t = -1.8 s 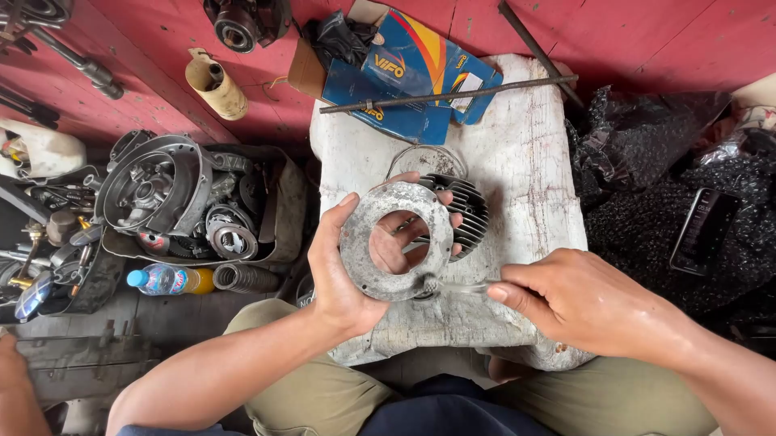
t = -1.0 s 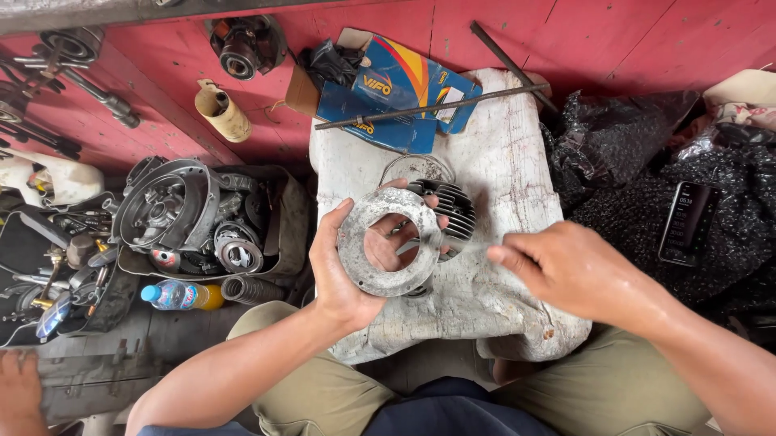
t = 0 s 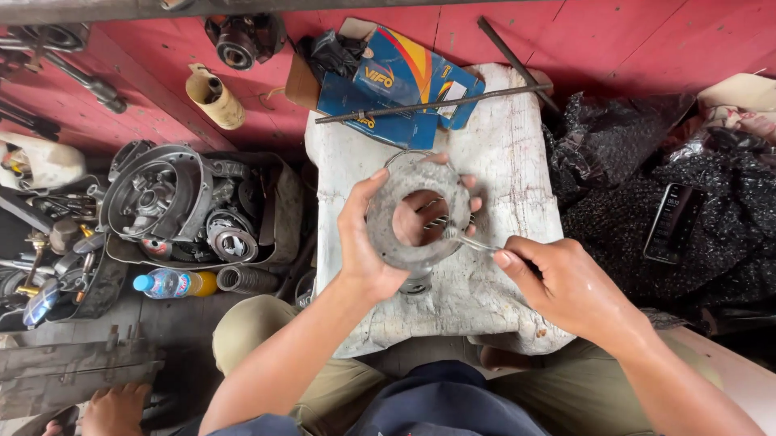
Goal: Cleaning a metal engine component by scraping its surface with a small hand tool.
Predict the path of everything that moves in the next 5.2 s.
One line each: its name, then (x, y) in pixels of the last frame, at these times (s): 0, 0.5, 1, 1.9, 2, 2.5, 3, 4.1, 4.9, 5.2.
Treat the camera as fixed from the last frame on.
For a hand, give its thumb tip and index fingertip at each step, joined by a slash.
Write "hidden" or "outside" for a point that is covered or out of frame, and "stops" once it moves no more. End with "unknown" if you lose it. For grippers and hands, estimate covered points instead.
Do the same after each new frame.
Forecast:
flat gray metal ring plate: (418, 216) (415, 221) (424, 225) (434, 217) (435, 216) (430, 220) (442, 234) (425, 219) (425, 220) (417, 213)
clear-handled toothbrush: (485, 247) (500, 241) (486, 283) (506, 265) (487, 297) (509, 271) (507, 245) (509, 237) (482, 290) (500, 264)
left hand: (386, 171)/(444, 163) (382, 180)/(441, 174) (396, 187)/(451, 184) (402, 185)/(455, 184) (405, 185)/(456, 183) (401, 186)/(457, 185) (427, 202)/(477, 202) (401, 192)/(457, 183) (399, 188)/(457, 180) (390, 182)/(444, 172)
right hand: (499, 257)/(531, 281) (513, 247)/(529, 269) (498, 283)/(522, 302) (517, 263)/(522, 285) (500, 295)/(518, 307) (520, 270)/(534, 290) (515, 248)/(544, 276) (517, 242)/(541, 269) (496, 292)/(512, 303) (514, 270)/(537, 289)

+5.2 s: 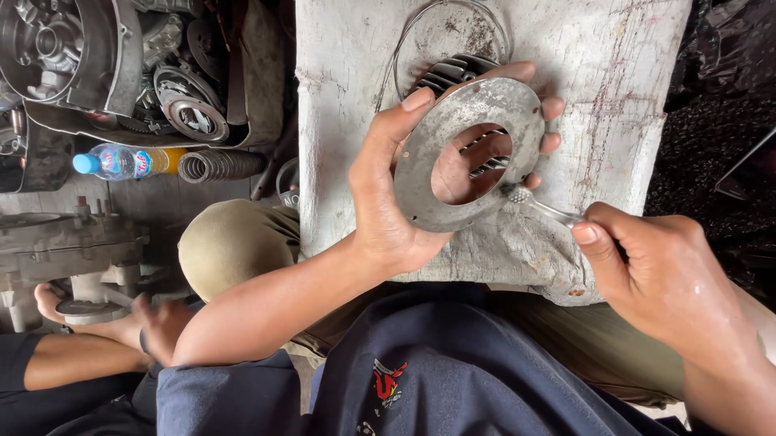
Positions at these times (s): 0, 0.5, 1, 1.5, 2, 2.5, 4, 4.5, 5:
flat gray metal ring plate: (468, 155) (496, 184) (495, 196) (502, 192) (514, 218) (508, 217) (509, 229) (491, 231) (494, 227)
clear-handled toothbrush: (560, 216) (505, 241) (590, 173) (510, 244) (516, 229) (544, 201) (524, 216) (557, 181) (488, 234)
left hand: (430, 95)/(531, 74) (484, 132)/(559, 122) (483, 121)/(558, 132) (489, 128)/(566, 122) (517, 153)/(576, 167) (514, 152)/(571, 157) (529, 171)/(623, 130) (516, 155)/(596, 157) (513, 169)/(587, 162)
right hand: (580, 231)/(604, 258) (530, 249)/(543, 253) (605, 195)/(620, 237) (530, 258)/(551, 271) (534, 241)/(548, 261) (565, 215)/(576, 245) (558, 224)/(535, 258) (588, 198)/(568, 245) (507, 252)/(532, 264)

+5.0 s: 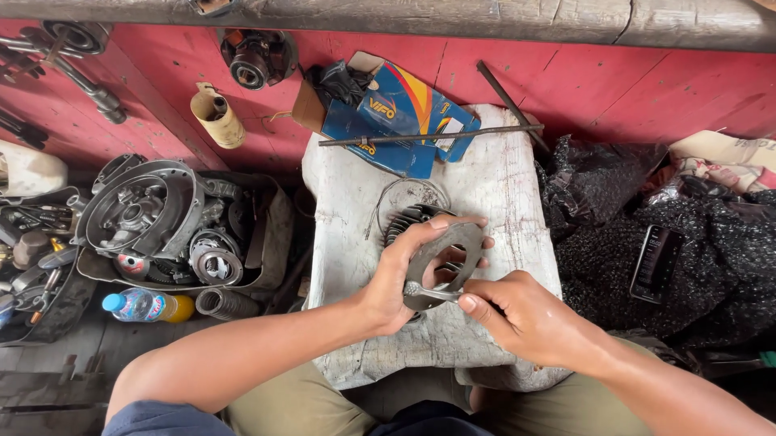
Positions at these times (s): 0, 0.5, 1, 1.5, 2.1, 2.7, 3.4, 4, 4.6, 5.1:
clear-handled toothbrush: (449, 296) (473, 259) (468, 283) (459, 282) (446, 296) (457, 283) (445, 305) (472, 261) (481, 260) (441, 313)
right hand: (462, 302)/(485, 319) (486, 267)/(508, 295) (479, 295)/(491, 324) (479, 276)/(461, 285) (460, 300)/(487, 319) (476, 286)/(464, 305) (459, 310)/(491, 326) (488, 266)/(481, 296) (492, 268)/(514, 297) (457, 316)/(491, 331)

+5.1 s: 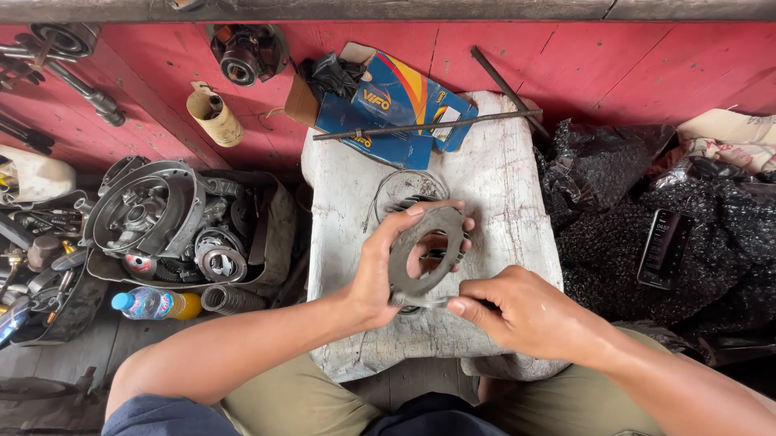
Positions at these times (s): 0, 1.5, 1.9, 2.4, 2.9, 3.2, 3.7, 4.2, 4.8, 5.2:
flat gray metal ring plate: (427, 252) (403, 233) (408, 235) (409, 237) (407, 236) (409, 237) (409, 239) (409, 242) (416, 237) (418, 237)
clear-handled toothbrush: (436, 303) (467, 288) (463, 305) (447, 277) (464, 236) (442, 288) (450, 248) (448, 280) (447, 300) (443, 281)
left hand: (418, 211)/(463, 209) (378, 192)/(426, 177) (385, 193)/(432, 179) (387, 197)/(436, 183) (380, 192)/(429, 181) (387, 197)/(435, 184) (383, 198)/(432, 184) (384, 201)/(432, 188) (394, 194)/(445, 185) (395, 194)/(446, 186)
right hand: (452, 305)/(487, 320) (483, 293)/(517, 313) (479, 309)/(513, 327) (459, 281)/(478, 310) (479, 241)/(516, 271) (457, 293)/(497, 318) (463, 255)/(479, 287) (464, 286)/(502, 309) (461, 302)/(502, 324) (457, 284)/(491, 312)

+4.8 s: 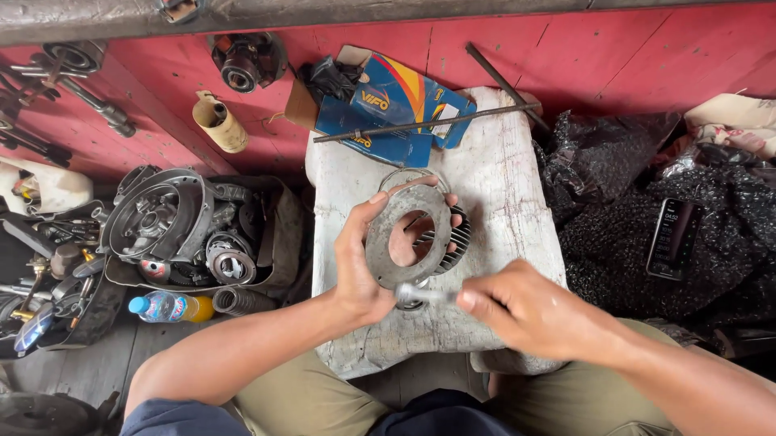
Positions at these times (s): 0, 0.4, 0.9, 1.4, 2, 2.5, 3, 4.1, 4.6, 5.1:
flat gray metal ring plate: (409, 236) (409, 236) (405, 237) (404, 237) (405, 235) (400, 234) (408, 235) (454, 239) (465, 240) (445, 242)
clear-handled toothbrush: (444, 297) (441, 278) (439, 309) (447, 251) (440, 276) (435, 282) (431, 285) (521, 212) (580, 177) (523, 197)
left hand: (384, 195)/(436, 184) (385, 195)/(436, 184) (380, 196)/(433, 183) (381, 199)/(428, 185) (377, 201)/(432, 187) (371, 201)/(426, 182) (385, 201)/(435, 187) (409, 188)/(436, 236) (432, 207)/(432, 224) (405, 195)/(420, 212)
right hand: (457, 299)/(499, 320) (454, 282)/(489, 308) (451, 311)/(492, 328) (462, 257)/(483, 284) (458, 278)/(487, 305) (451, 283)/(480, 306) (449, 287)/(478, 304) (532, 227)/(559, 268) (584, 195)/(570, 243) (532, 217)/(535, 262)

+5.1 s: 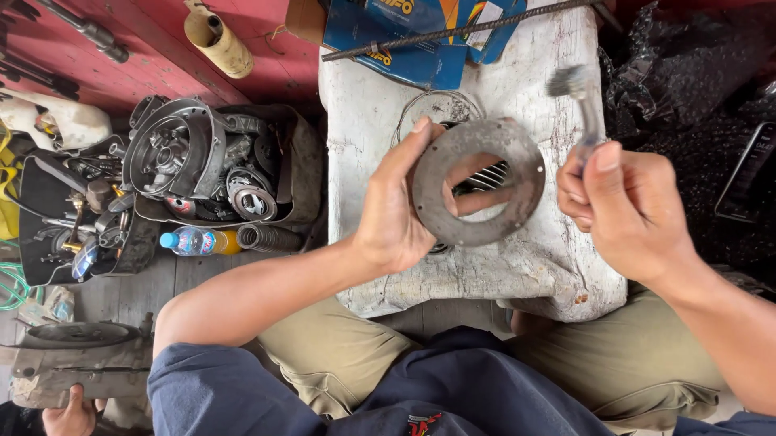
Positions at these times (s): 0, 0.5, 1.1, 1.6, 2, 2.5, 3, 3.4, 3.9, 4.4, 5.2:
flat gray metal ring plate: (478, 183) (466, 192) (461, 203) (448, 207) (411, 181) (409, 184) (426, 207) (419, 203) (439, 216) (417, 214) (435, 216)
clear-handled toothbrush: (589, 124) (532, 123) (495, 175) (472, 228) (465, 253) (504, 225) (482, 253) (481, 253) (489, 263) (469, 260) (469, 259)
left hand: (430, 123)/(448, 146) (425, 131)/(501, 126) (401, 131)/(506, 127) (417, 141)/(495, 135) (377, 136)/(450, 98) (369, 136)/(438, 105) (410, 169)/(470, 136) (394, 154)/(467, 128) (423, 170)/(487, 154) (392, 171)/(460, 143) (415, 166)/(477, 152)
right hand: (601, 152)/(591, 208) (546, 147)/(548, 202) (511, 185)/(537, 236) (485, 237)/(492, 257) (487, 258)/(516, 275) (524, 233)/(567, 262) (498, 259)/(535, 284) (497, 257)/(531, 277) (509, 268)/(536, 282) (481, 265)/(514, 285) (481, 267)/(510, 287)

